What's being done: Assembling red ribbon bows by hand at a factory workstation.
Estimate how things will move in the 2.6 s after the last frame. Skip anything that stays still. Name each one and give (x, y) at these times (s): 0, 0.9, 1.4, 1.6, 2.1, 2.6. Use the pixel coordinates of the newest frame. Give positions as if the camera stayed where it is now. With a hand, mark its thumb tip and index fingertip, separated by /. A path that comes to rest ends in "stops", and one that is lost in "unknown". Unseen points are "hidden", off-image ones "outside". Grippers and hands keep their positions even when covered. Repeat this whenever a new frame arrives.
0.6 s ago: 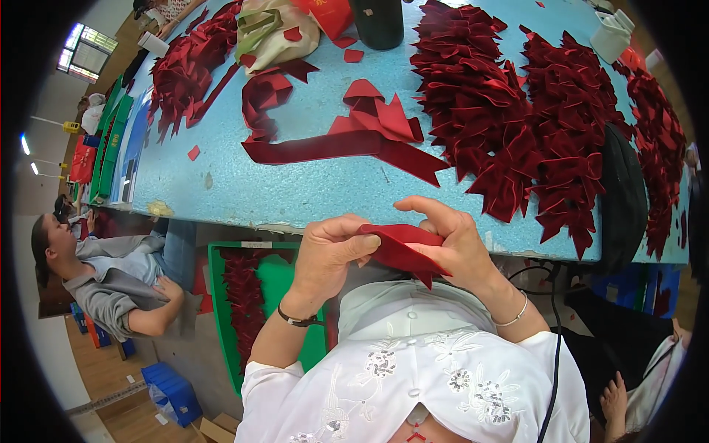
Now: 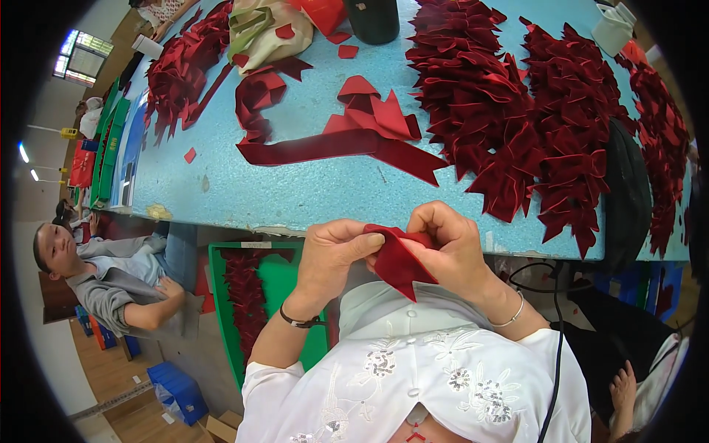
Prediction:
folded red velvet ribbon: (399, 257) (358, 249) (362, 221) (392, 205) (392, 205) (383, 198)
left hand: (376, 238)/(378, 235) (351, 223)/(360, 223) (353, 191)/(363, 195) (391, 183)/(399, 179) (377, 176)/(394, 175) (364, 172)/(377, 178)
right hand: (400, 245)/(414, 237) (388, 259)/(391, 253) (390, 241)/(392, 225) (408, 237)/(418, 216) (413, 239)/(415, 222) (386, 268)/(382, 255)

